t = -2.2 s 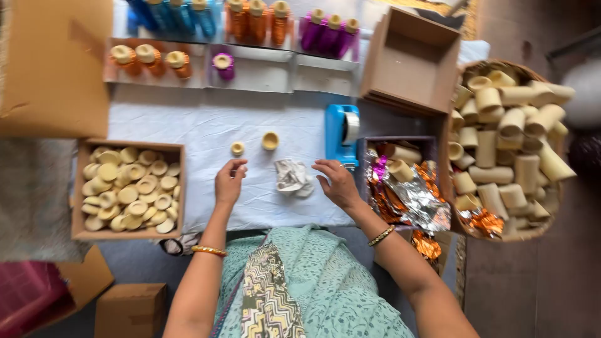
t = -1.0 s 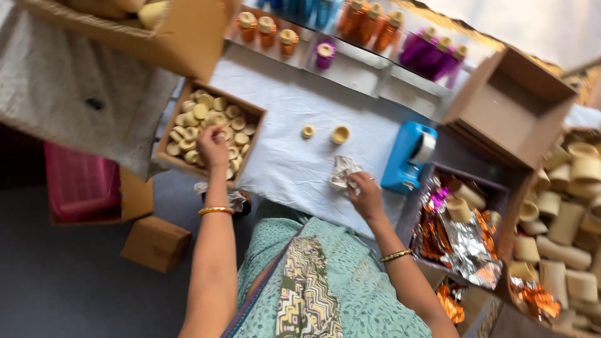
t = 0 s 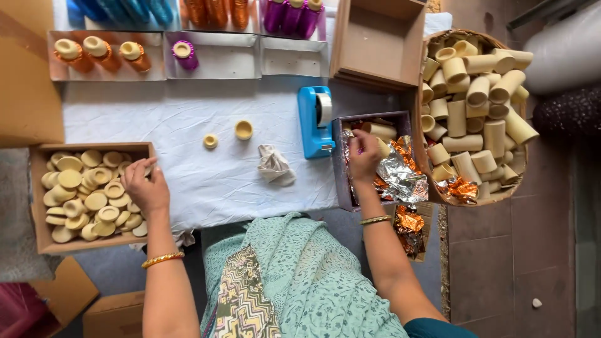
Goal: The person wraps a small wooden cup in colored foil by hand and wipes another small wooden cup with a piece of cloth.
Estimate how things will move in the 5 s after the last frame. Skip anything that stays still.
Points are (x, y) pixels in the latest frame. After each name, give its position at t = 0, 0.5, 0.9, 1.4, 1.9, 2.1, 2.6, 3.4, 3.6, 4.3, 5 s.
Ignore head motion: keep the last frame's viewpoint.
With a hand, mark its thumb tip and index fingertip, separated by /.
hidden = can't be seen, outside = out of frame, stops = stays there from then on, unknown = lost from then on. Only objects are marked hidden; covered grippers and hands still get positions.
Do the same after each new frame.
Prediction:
purple foil sheet: (359, 144) (359, 142) (367, 148) (370, 151) (370, 165) (368, 167) (329, 150) (261, 150) (259, 155) (183, 154) (220, 168)
left hand: (158, 168)/(157, 162) (173, 165)/(171, 157) (238, 160)/(239, 151) (335, 163)/(338, 157) (360, 168)/(361, 166) (356, 168)/(359, 167) (283, 144)/(277, 144) (247, 145)/(246, 141) (237, 144)/(237, 138) (163, 154)/(152, 147) (195, 169)/(189, 165)
right hand: (355, 139)/(353, 133) (354, 151)/(362, 146) (365, 154)/(367, 146) (374, 158)/(374, 156) (369, 178)/(375, 165) (369, 181)/(372, 162) (334, 169)/(343, 153) (308, 165)/(307, 143) (314, 155)/(315, 153) (378, 130)/(397, 117) (249, 138)/(246, 127)

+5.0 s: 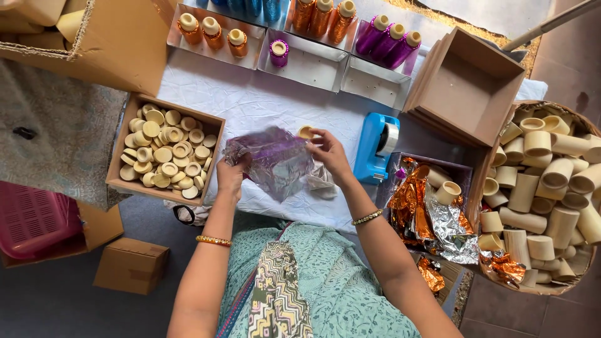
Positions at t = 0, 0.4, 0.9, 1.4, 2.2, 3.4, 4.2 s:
small wooden cup: (306, 132) (306, 132) (306, 132) (321, 126) (300, 168) (299, 171) (302, 174)
purple foil sheet: (272, 161) (287, 169) (290, 170) (286, 168) (297, 146) stops
left hand: (250, 155)/(246, 150) (244, 172)/(231, 159) (284, 191)/(293, 169) (270, 195)/(282, 165) (283, 178)/(296, 147) (287, 181)/(302, 162) (294, 182)/(290, 164)
right hand: (309, 144)/(309, 133) (314, 150)/(312, 147) (324, 142)/(325, 134) (313, 133)/(325, 115) (301, 181)/(302, 159) (307, 178)/(310, 176) (301, 187)/(300, 166)

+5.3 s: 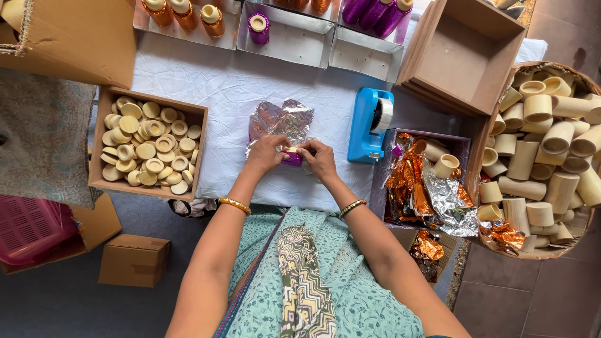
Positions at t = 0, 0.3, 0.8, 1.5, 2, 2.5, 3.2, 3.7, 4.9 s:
small wooden cup: (291, 150) (292, 149) (292, 152) (286, 151) (282, 151) (282, 151) (280, 149) (274, 147) (275, 144)
purple foil sheet: (282, 130) (276, 129) (274, 130) (271, 129) (274, 132) (277, 133) (279, 136) (270, 132) (267, 132)
left hand: (289, 156)/(287, 146) (285, 155)/(285, 148) (288, 153)/(284, 148) (287, 159)/(297, 149) (264, 145)/(272, 135) (282, 135)/(277, 135) (273, 116)/(269, 119) (311, 153)/(315, 152) (287, 159)/(290, 147)
right hand: (299, 150)/(300, 148) (294, 156)/(297, 147) (298, 153)/(303, 143) (293, 158)/(292, 149) (292, 159)/(290, 147) (293, 160)/(290, 148) (294, 157)/(286, 146) (297, 153)/(296, 147) (292, 155)/(294, 136)

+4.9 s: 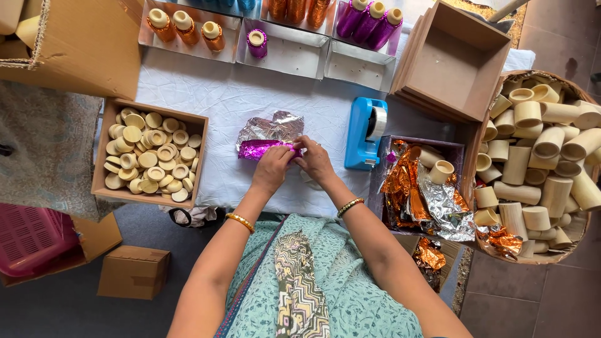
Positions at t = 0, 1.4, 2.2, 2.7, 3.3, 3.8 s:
small wooden cup: (278, 149) (289, 148) (292, 152) stops
purple foil sheet: (269, 138) (272, 140) (275, 145) (273, 148) stops
left hand: (289, 164)/(292, 152) (290, 154)/(294, 139) (288, 147)/(292, 145) (284, 149)/(283, 150) (285, 161)/(286, 152) (286, 159)/(288, 151)
right hand: (294, 160)/(296, 142) (301, 140)/(302, 135) (300, 155)/(296, 149) (297, 164)/(293, 151) (299, 161)/(294, 155) (297, 163)/(293, 149)

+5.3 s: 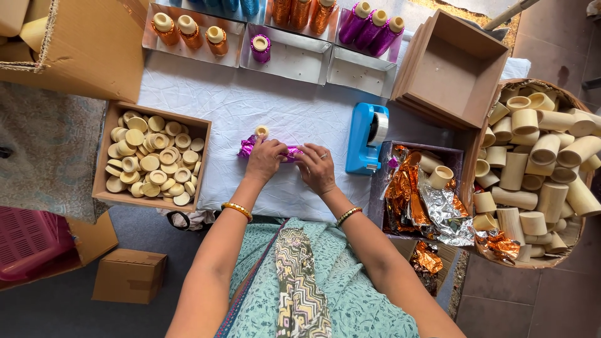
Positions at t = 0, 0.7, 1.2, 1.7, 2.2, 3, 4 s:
small wooden cup: (290, 153) (282, 153) (286, 152) (304, 148) (295, 145) (295, 141) (291, 141)
purple foil sheet: (277, 151) (277, 152) (286, 152) (304, 148) (295, 145) (295, 141) (291, 141)
left hand: (285, 157)/(285, 151) (274, 157)/(278, 154) (282, 154)/(279, 152) (302, 161)/(307, 158) (286, 150)/(290, 142) (290, 141)/(290, 139) (281, 162)/(291, 143)
right hand: (296, 162)/(296, 153) (293, 159)/(288, 149) (291, 160)/(291, 149) (296, 155)/(300, 140) (292, 149)/(294, 135) (291, 149)/(297, 130) (304, 150)/(296, 138)

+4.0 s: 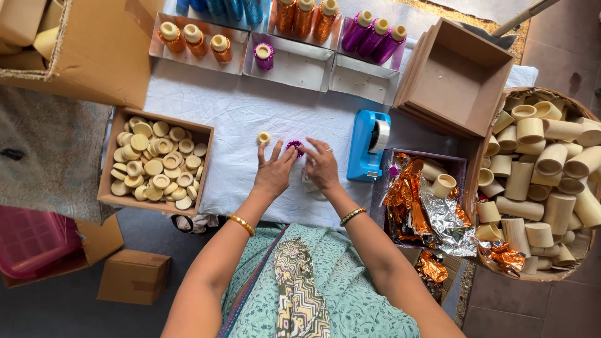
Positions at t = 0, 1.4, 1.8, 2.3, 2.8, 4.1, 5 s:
small wooden cup: (295, 149) (295, 149) (298, 150) (299, 152) (299, 154) (302, 150) (304, 81)
purple foil sheet: (295, 149) (295, 149) (298, 150) (299, 152) (299, 154) (302, 148) (301, 81)
small round wooden lid: (264, 138) (264, 138) (264, 138) (268, 140) (281, 145) (300, 152) (308, 78)
left hand: (285, 169)/(295, 151) (288, 165)/(295, 144) (294, 168)/(297, 151) (261, 152)/(264, 138) (285, 150)/(282, 136) (299, 157)/(303, 147) (275, 182)/(273, 155)
right hand: (308, 158)/(300, 147) (300, 144)/(302, 141) (312, 151)/(308, 143) (296, 162)/(302, 150) (295, 164)/(307, 146) (297, 159)/(305, 140) (303, 89)/(312, 68)

